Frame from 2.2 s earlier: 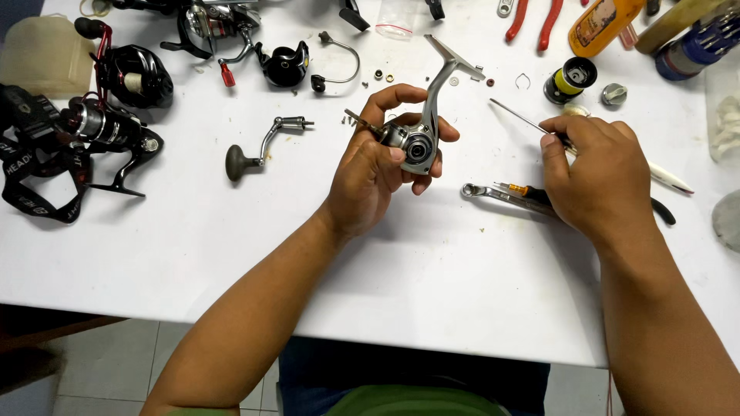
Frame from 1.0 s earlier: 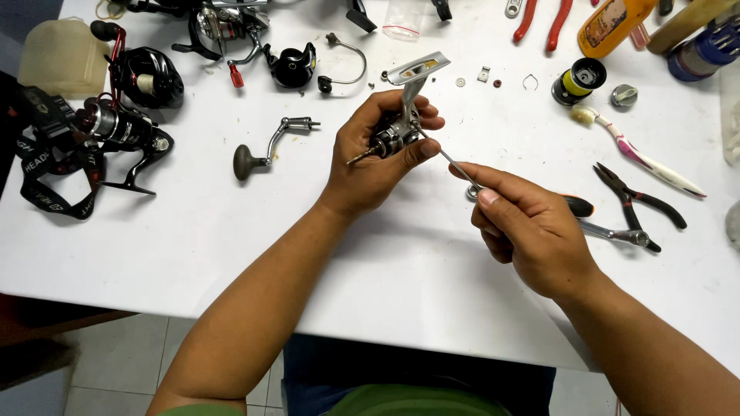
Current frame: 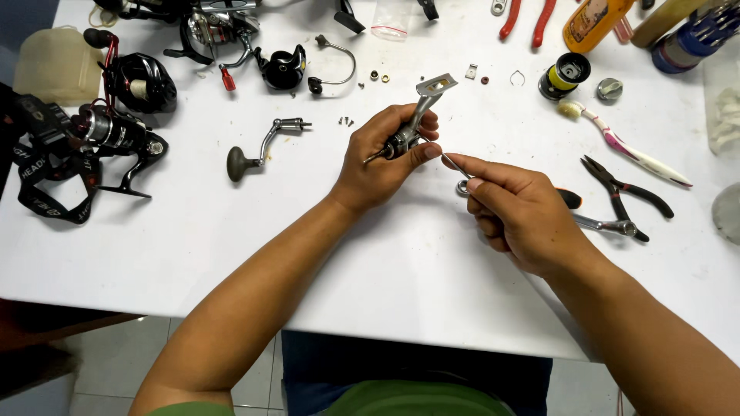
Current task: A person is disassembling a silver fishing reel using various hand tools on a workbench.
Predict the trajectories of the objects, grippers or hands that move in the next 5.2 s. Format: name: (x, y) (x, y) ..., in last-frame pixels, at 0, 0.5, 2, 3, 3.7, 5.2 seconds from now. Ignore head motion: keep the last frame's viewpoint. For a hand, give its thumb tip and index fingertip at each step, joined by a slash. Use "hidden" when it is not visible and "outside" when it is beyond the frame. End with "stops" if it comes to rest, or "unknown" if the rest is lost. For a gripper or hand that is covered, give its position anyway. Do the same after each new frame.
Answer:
silver fishing reel body: (406, 136) (406, 137) (428, 153) (430, 152) (433, 154) (440, 153)
screwdriver with clear amber handle: (483, 186) (480, 180) (521, 143) (524, 152) (523, 155) (510, 175)
left hand: (438, 147)/(433, 119) (437, 144)/(430, 116) (449, 160)/(447, 142) (453, 166)/(448, 143) (451, 166)/(453, 145) (457, 160)/(443, 144)
right hand: (471, 183)/(446, 156) (484, 186)/(448, 151) (513, 131)/(590, 93) (515, 145)/(583, 119) (524, 158)/(584, 129) (504, 174)/(532, 171)

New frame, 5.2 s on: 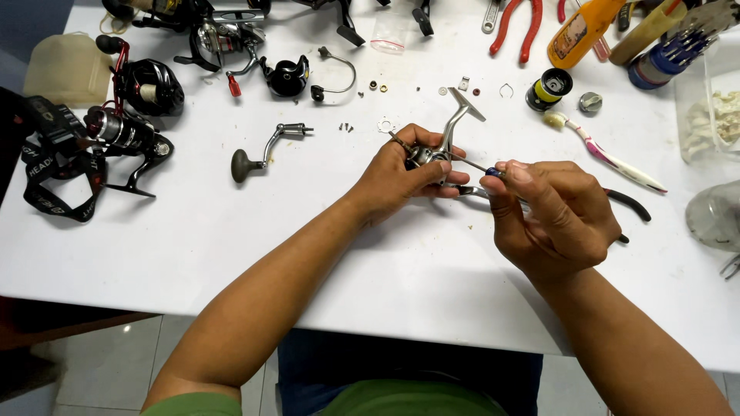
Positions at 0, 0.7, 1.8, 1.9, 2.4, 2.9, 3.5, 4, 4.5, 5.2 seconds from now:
left hand: (450, 163)/(437, 149) (449, 167)/(440, 153) (449, 174)/(443, 155) (453, 184)/(441, 155) (448, 185)/(438, 156) stops
right hand: (494, 174)/(518, 171) (493, 192)/(535, 163) (492, 196)/(531, 179) (492, 189)/(529, 184) (506, 175)/(524, 169) (501, 178)/(533, 170) (495, 185)/(533, 174) (504, 186)/(531, 153) (507, 178)/(532, 160) (502, 176)/(532, 164)

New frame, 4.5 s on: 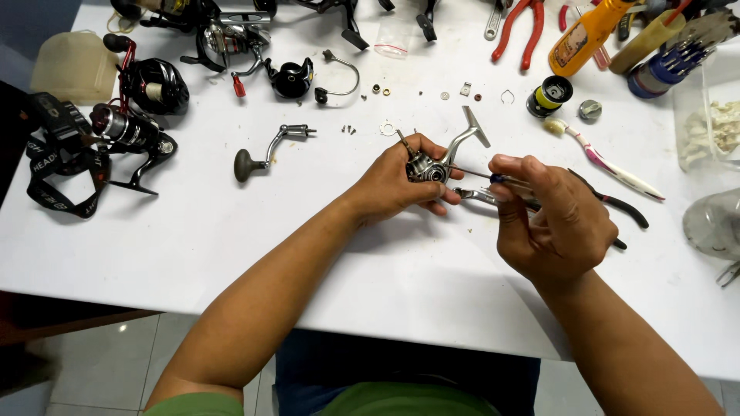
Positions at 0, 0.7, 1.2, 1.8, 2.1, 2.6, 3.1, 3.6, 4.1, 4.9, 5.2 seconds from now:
screwdriver with clear amber handle: (501, 179) (499, 181) (504, 177) (503, 176) (508, 179) (509, 176) (509, 176) (513, 174) (540, 153) (533, 183) (535, 182)
left hand: (448, 190)/(437, 161) (446, 191)/(438, 159) (447, 192)/(440, 161) (446, 190)/(438, 161) (447, 193)/(440, 161) (445, 189)/(438, 158) (448, 191)/(438, 159) (449, 189)/(437, 157) (450, 189)/(437, 157) (442, 199)/(446, 174) (441, 199)/(446, 172)
right hand: (507, 181)/(532, 163) (502, 179)/(531, 167) (505, 181)/(536, 166) (502, 179)/(530, 164) (494, 179)/(531, 172) (493, 184)/(541, 172) (489, 189)/(538, 167) (504, 186)/(543, 164) (558, 159)/(610, 119) (456, 175)/(450, 170) (455, 177)/(450, 170)

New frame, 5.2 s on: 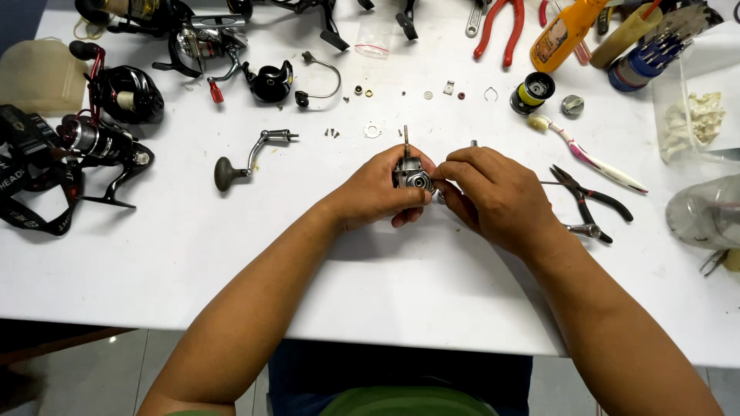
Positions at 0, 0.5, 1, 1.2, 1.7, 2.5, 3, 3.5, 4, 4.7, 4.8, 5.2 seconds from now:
silver fishing reel body: (415, 177) (417, 177) (418, 178) (417, 177) (421, 232) (420, 212) (419, 233) (419, 230) (417, 225) (420, 214) (421, 207) (430, 189)
screwdriver with clear amber handle: (520, 181) (519, 181) (529, 178) (526, 176) (504, 142) (462, 131) (483, 123) (486, 110) (484, 119) (494, 120) (515, 111) (572, 130)
left hand: (429, 200)/(432, 173) (427, 199)/(438, 162) (430, 198)/(441, 149) (428, 198)/(438, 148) (422, 260)/(448, 234) (422, 231)/(446, 191) (418, 255)/(446, 223) (414, 252)/(444, 221) (413, 247)/(441, 217) (422, 232)/(444, 202) (425, 229)/(446, 193) (432, 213)/(443, 176)
right hand: (441, 178)/(436, 172) (437, 179)/(434, 169) (443, 174)/(439, 168) (444, 168)/(439, 162) (470, 132)/(467, 127) (418, 132)/(415, 124) (417, 134)/(410, 130) (422, 129)/(412, 122) (414, 136)/(411, 127) (423, 122)/(419, 117) (440, 103)/(435, 98) (623, 117)/(628, 113)

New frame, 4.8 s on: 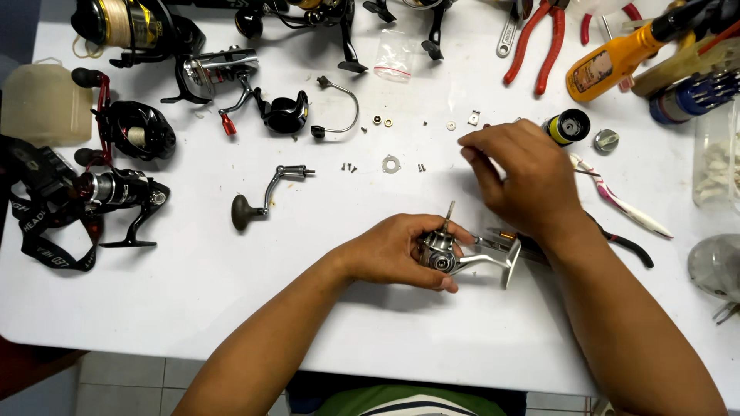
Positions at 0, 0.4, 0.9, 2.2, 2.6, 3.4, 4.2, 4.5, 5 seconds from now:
silver fishing reel body: (442, 257) (453, 243) (450, 248) (448, 255) (447, 254) (421, 220) (390, 225) (393, 220) (401, 218)
screwdriver with clear amber handle: (549, 169) (616, 239) (569, 284) (557, 304) (531, 305) (488, 299) (461, 275) (456, 274) (453, 278)
left hand: (445, 284)/(468, 240) (454, 271)/(466, 228) (451, 277)/(451, 235) (454, 286)/(457, 246) (459, 287)/(466, 251) (444, 230)/(434, 215) (391, 241)/(428, 236) (401, 235)/(402, 241) (395, 232)/(402, 245)
right hand: (468, 149)/(462, 145) (676, 248)/(680, 233) (562, 274)/(642, 270) (560, 315)/(626, 302) (524, 315)/(584, 313) (472, 293)/(487, 298) (453, 271)/(421, 257) (447, 268)/(416, 247) (450, 272)/(416, 249)

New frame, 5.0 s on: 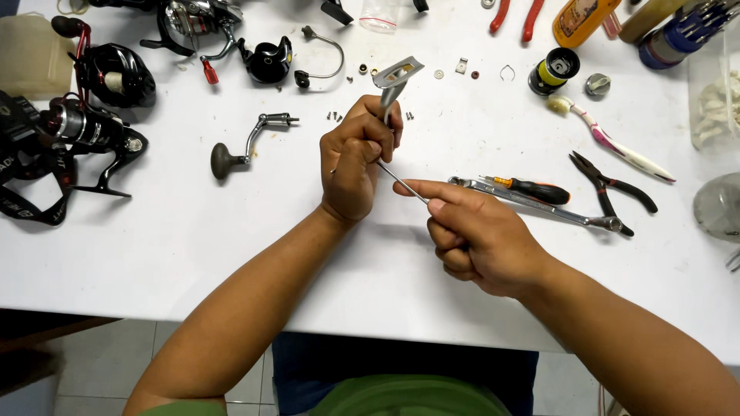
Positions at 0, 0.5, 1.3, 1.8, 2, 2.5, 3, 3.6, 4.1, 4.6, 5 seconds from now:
silver fishing reel body: (380, 133) (385, 138) (387, 144) (427, 174) (434, 182) stops
screwdriver with clear amber handle: (441, 213) (443, 209) (457, 193) (510, 178) (502, 194) (477, 189) (474, 192) (487, 187) (483, 195) (478, 198) (482, 193)
left hand: (374, 149)/(383, 164) (377, 151)/(384, 168) (380, 146)/(385, 158) (421, 143)/(438, 161) (430, 151)/(448, 168) (429, 156)/(443, 174) stops
right hand: (437, 203)/(401, 186) (437, 210)/(405, 182) (454, 201)/(421, 174) (467, 185)/(544, 164) (519, 211)/(572, 163) (462, 183)/(523, 155) (468, 188)/(511, 162) (480, 190)/(524, 178) (484, 203)/(544, 188) (482, 202)/(520, 187) (491, 204)/(493, 148)

